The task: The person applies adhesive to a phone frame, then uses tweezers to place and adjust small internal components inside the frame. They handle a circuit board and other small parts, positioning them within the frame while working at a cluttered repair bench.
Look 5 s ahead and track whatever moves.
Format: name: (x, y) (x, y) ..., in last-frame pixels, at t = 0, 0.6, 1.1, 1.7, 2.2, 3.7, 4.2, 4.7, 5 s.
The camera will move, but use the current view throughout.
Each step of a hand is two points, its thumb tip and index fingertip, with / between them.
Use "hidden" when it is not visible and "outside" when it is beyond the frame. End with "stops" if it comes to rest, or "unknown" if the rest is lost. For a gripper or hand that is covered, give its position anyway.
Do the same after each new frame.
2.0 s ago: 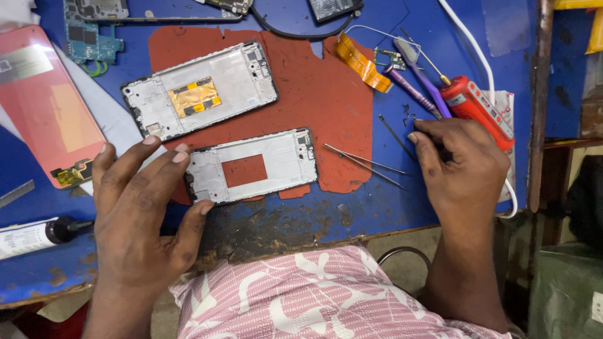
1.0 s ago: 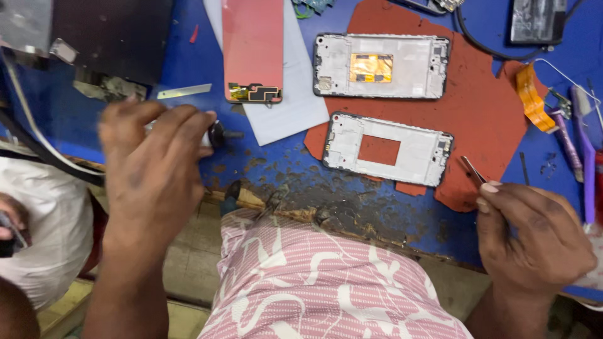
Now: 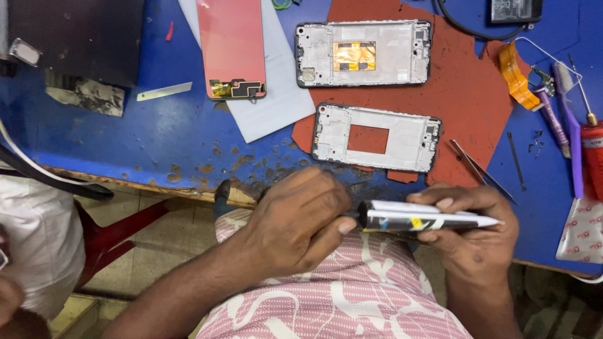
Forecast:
silver phone frame with rectangular cutout: (377, 138) (377, 138) (377, 138) (377, 138) (398, 156) (386, 167) stops
black and white glue tube: (424, 218) (454, 186) (479, 179) (518, 174) (520, 180) (518, 207) (531, 209) (524, 206) (516, 203)
small black glue cap: (351, 216) (311, 177) (324, 188) (285, 161) hidden hidden hidden hidden hidden
left hand: (347, 222)/(335, 220) (319, 181)/(312, 166) (318, 188)/(326, 176) (320, 172)/(329, 144) (344, 189)/(344, 119) (342, 163)/(348, 151) stops
right hand: (431, 231)/(451, 208) (460, 201)/(503, 193) (497, 193)/(528, 177) (531, 194)/(555, 184) (535, 197)/(561, 188) (520, 210)/(573, 197) (535, 216)/(592, 204) (528, 209)/(586, 204) (516, 208)/(572, 192)

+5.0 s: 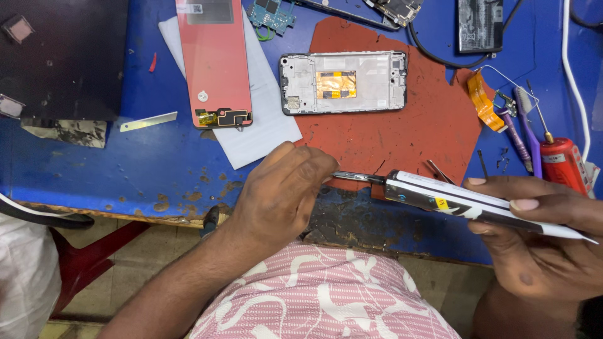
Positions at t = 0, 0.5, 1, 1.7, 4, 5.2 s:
silver phone frame with rectangular cutout: (363, 177) (363, 179) (410, 228) (323, 164) (323, 164) (335, 156)
black and white glue tube: (479, 207) (487, 203) (532, 211) hidden (526, 191) (411, 179)
left hand: (319, 177)/(330, 166) (325, 179)/(332, 166) (368, 216)/(384, 186) (448, 214)/(483, 193) unknown
right hand: (480, 212)/(524, 195) (490, 209)/(534, 201) (523, 161)/(540, 149) (514, 124)/(511, 111) (538, 217)/(550, 206) (416, 191)/(459, 186)

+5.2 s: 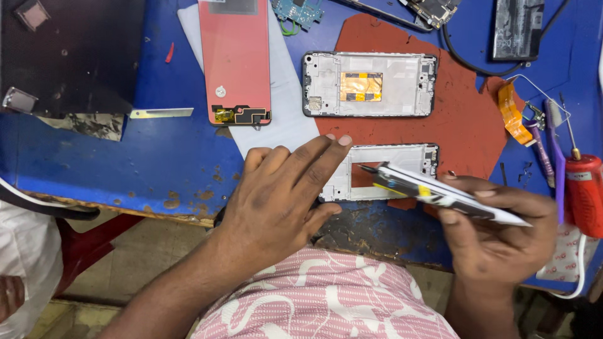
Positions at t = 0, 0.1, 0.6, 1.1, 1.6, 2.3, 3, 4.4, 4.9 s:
silver phone frame with rectangular cutout: (377, 169) (378, 168) (376, 169) (376, 169) (376, 169) (377, 169) (383, 176) (367, 160) (426, 178)
black and white glue tube: (445, 195) (430, 192) (417, 189) (422, 189) (417, 187) (422, 189) (507, 186) (497, 196) (463, 194)
left hand: (336, 216)/(345, 140) (336, 216)/(344, 138) (335, 214)/(341, 136) (335, 214)/(341, 136) (335, 214)/(340, 135) (334, 214)/(342, 134) (328, 202)/(353, 149) (310, 155)/(309, 132) (354, 146)/(356, 131)
right hand: (450, 207)/(492, 205) (437, 205)/(480, 199) (418, 197)/(467, 191) (423, 199)/(477, 194) (418, 196)/(468, 189) (422, 196)/(471, 193) (512, 203)/(543, 195) (521, 214)/(528, 192) (488, 208)/(490, 182)

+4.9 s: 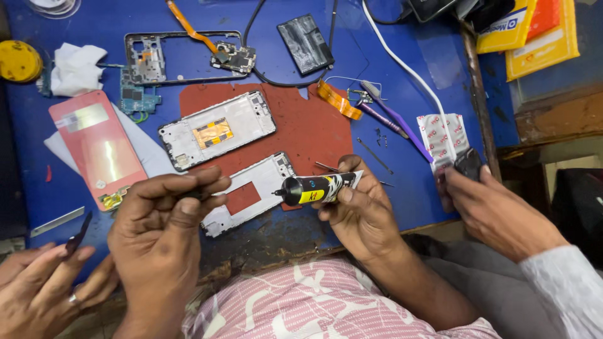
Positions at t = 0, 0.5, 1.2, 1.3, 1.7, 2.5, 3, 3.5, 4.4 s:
silver phone frame with rectangular cutout: (248, 193) (248, 193) (248, 193) (248, 193) (248, 193) (248, 193) (248, 193) (248, 193) (197, 213)
black and white glue tube: (318, 188) (312, 194) (312, 186) (306, 188) (301, 190) (322, 191) (424, 100) stops
metal tweezers: (344, 172) (344, 172) (344, 172) (344, 172) (344, 172) (344, 172) (344, 172) (344, 172) (317, 183)
small black glue cap: (193, 195) (230, 209) hidden hidden hidden (277, 190) hidden hidden hidden
left hand: (192, 202)/(191, 189) (218, 223)/(219, 207) outside/(12, 256) outside outside outside/(7, 268) outside outside/(1, 267) (205, 254)/(153, 194)
right hand: (345, 189)/(342, 167) (338, 192)/(330, 170) (332, 188)/(325, 168) (329, 191)/(321, 168) (321, 192)/(314, 168) (343, 198)/(356, 170) unknown

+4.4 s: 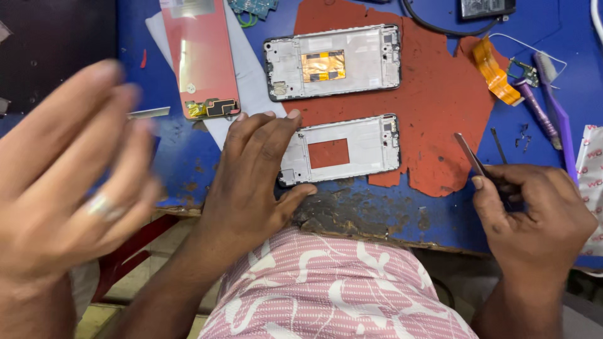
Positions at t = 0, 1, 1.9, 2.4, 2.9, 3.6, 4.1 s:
silver phone frame with rectangular cutout: (337, 151) (400, 155) (383, 155) (381, 156) (377, 157) (364, 158) (364, 158)
metal tweezers: (478, 165) (580, 162) (549, 140) (548, 138) (600, 133) (395, 209) (433, 215)
left hand: (314, 193)/(295, 115) (345, 192)/(352, 117) (337, 183)/(341, 118) (337, 180)/(342, 116) (335, 180)/(340, 120) (363, 197)/(357, 189) (347, 171)/(346, 175)
right hand: (482, 178)/(497, 178) (555, 159)/(568, 152) (529, 157)/(549, 131) (526, 157)/(550, 134) (552, 154)/(570, 149) (380, 191)/(409, 180) (374, 186)/(385, 172)

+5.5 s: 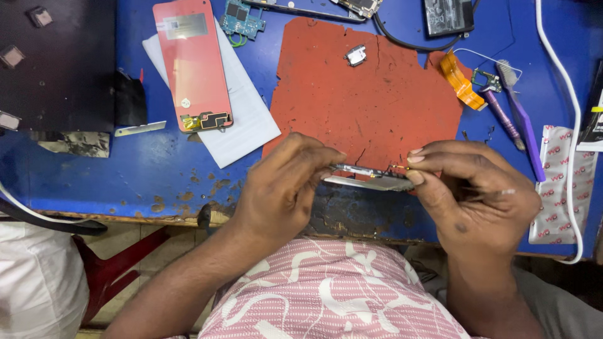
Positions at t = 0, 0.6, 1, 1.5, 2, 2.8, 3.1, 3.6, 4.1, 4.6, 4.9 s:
silver phone frame with rectangular cutout: (363, 176) (357, 181) (362, 184) (363, 184) (367, 181) (368, 182) (378, 189) (378, 187) (375, 183) stops
metal tweezers: (490, 195) (408, 237) (400, 242) (398, 239) (391, 235) (387, 238) (534, 205) (514, 207) (486, 230) (471, 243) (471, 243)
tiny gold and black flex cable: (399, 169) (359, 188) (358, 189) (358, 189) (365, 188) (368, 190) hidden hidden hidden hidden hidden
left hand: (321, 172)/(338, 155) (331, 174)/(341, 167) (335, 183)/(344, 174) (336, 184)/(346, 172) (325, 192)/(351, 178) (333, 200)/(358, 187) (330, 196)/(357, 187) (332, 195)/(359, 187) (338, 199)/(360, 192) (339, 205)/(366, 193) (338, 202)/(368, 196)
right hand: (413, 171)/(420, 162) (376, 197)/(383, 183) (376, 201)/(384, 188) (376, 202)/(383, 188) (376, 201)/(385, 185) (379, 203)/(386, 185) (502, 186)/(478, 183) (495, 208)/(484, 196) (417, 204)/(444, 197) (402, 208)/(430, 206) (401, 207)/(429, 205)

